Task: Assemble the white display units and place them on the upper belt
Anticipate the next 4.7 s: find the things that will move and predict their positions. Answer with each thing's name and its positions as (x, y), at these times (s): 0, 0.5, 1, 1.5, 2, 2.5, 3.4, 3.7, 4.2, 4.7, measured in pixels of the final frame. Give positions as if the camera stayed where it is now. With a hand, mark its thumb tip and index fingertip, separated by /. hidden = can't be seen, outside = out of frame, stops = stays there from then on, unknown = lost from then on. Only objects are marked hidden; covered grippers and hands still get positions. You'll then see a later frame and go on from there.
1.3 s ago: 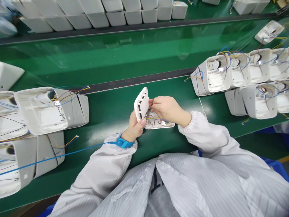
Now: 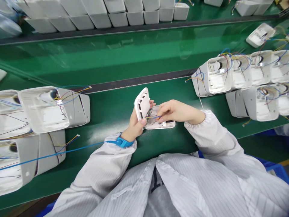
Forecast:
white display front panel: (142, 104) (146, 106) (158, 116) (162, 119) (159, 112) (155, 117) (154, 111) (152, 108) (151, 112) (148, 105)
white base housing with wires: (160, 119) (160, 119) (168, 124) (164, 124) (159, 118) (151, 109) (149, 104) (146, 102) (145, 108) (144, 111)
left hand: (145, 121)/(150, 103) (153, 123)/(146, 99) (160, 128)/(162, 106) (162, 136)/(166, 111) (163, 124)/(157, 102) (151, 113)/(153, 106) (145, 107)/(148, 104) (141, 104)/(144, 100) (152, 117)/(136, 93) (155, 116)/(141, 102)
right hand: (158, 123)/(156, 123) (158, 112)/(157, 114) (160, 110)/(157, 110) (154, 104)/(151, 102) (157, 99)/(158, 90) (156, 105)/(155, 92) (156, 100)/(157, 98) (160, 97)/(156, 90) (152, 114)/(151, 102) (152, 113)/(148, 104)

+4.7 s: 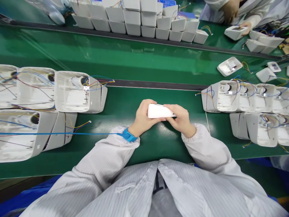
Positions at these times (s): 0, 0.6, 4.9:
white display front panel: (162, 107) (183, 93) (149, 38)
white base housing with wires: (160, 112) (182, 95) (149, 47)
left hand: (167, 119)/(156, 104) (162, 112)/(159, 97) unknown
right hand: (164, 116)/(162, 107) (182, 96)/(180, 95) (173, 95)/(170, 94)

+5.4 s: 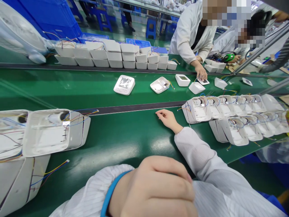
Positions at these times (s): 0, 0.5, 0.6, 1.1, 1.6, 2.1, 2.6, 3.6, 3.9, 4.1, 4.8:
white base housing with wires: (160, 85) (160, 85) (160, 85) (160, 85) (160, 85) (160, 85) (160, 85) (160, 85) (110, 90) (109, 94) (148, 117)
right hand: (158, 114)/(156, 114) (158, 114)/(155, 113) (158, 114)/(155, 113) (157, 114)/(154, 114) (157, 114)/(154, 115) (157, 114)/(154, 115) (157, 115)/(154, 115) (157, 115)/(156, 115) (157, 115)/(156, 115) (157, 116)/(156, 115) (160, 109)/(156, 107)

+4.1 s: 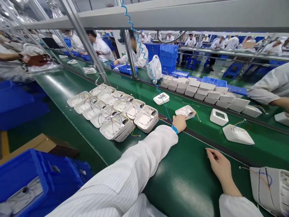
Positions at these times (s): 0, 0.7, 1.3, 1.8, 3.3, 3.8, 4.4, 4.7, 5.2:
white base housing with wires: (186, 113) (207, 145) (256, 165) outside hidden hidden hidden hidden hidden
white base housing with wires: (238, 134) (238, 134) (238, 134) (238, 134) (238, 134) (198, 115) (212, 108) outside outside
left hand: (185, 121)/(186, 119) (190, 151)/(190, 153) (190, 144)/(189, 132) (193, 152)/(192, 148) (192, 152)/(193, 153) (190, 152)/(191, 155) (194, 156)/(192, 157) stops
right hand: (208, 151)/(206, 150) (215, 147)/(211, 142) (238, 167)/(241, 158) unknown

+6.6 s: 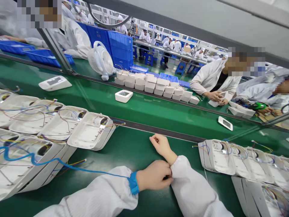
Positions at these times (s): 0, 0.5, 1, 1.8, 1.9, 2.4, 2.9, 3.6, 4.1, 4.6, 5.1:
white display front panel: (225, 124) (225, 124) (225, 124) (225, 124) (225, 124) (225, 124) (225, 124) (225, 124) (225, 124) (195, 116) (192, 151)
left hand: (171, 179)/(167, 181) (170, 180)/(167, 182) (172, 179)/(168, 182) (171, 177)/(169, 181) (171, 177)/(170, 181) (171, 174)/(162, 180) (163, 158)/(154, 171) (153, 150)/(154, 163) (161, 150)/(161, 159) (162, 152)/(163, 155) (157, 142)/(156, 134)
right hand: (151, 138)/(151, 142) (151, 138)/(151, 142) (150, 138)/(151, 142) (149, 138)/(150, 141) (149, 138)/(150, 141) (148, 138)/(149, 139) (148, 137)/(149, 139) (157, 132)/(156, 135) (184, 119)/(187, 120) (184, 119)/(187, 114) (173, 137)/(176, 126)

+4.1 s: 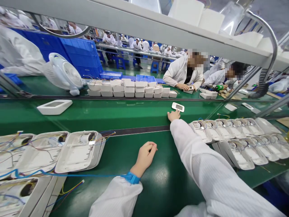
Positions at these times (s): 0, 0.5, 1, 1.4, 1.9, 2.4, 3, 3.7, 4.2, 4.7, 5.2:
white display front panel: (178, 107) (175, 108) (160, 132) (171, 144) (171, 149) (164, 145) (166, 147) (168, 150) (169, 151) (168, 150) (169, 148)
white base housing with wires: (238, 155) (238, 155) (238, 155) (238, 155) (239, 153) (180, 162) (175, 162) stops
left hand: (156, 145)/(158, 152) (157, 146)/(158, 148) (150, 139)/(148, 133) (161, 153)/(160, 139) (155, 147)/(159, 141) (150, 148)/(152, 137) (159, 154)/(160, 145) unknown
right hand: (169, 112)/(171, 113) (169, 113)/(170, 108) (163, 130)/(163, 120) (216, 136)/(211, 133) (237, 140)/(232, 139) (192, 157)/(191, 153) (173, 149)/(172, 149) (164, 150)/(167, 148) (168, 152)/(168, 152) (169, 147)/(168, 148) (168, 150)/(167, 152)

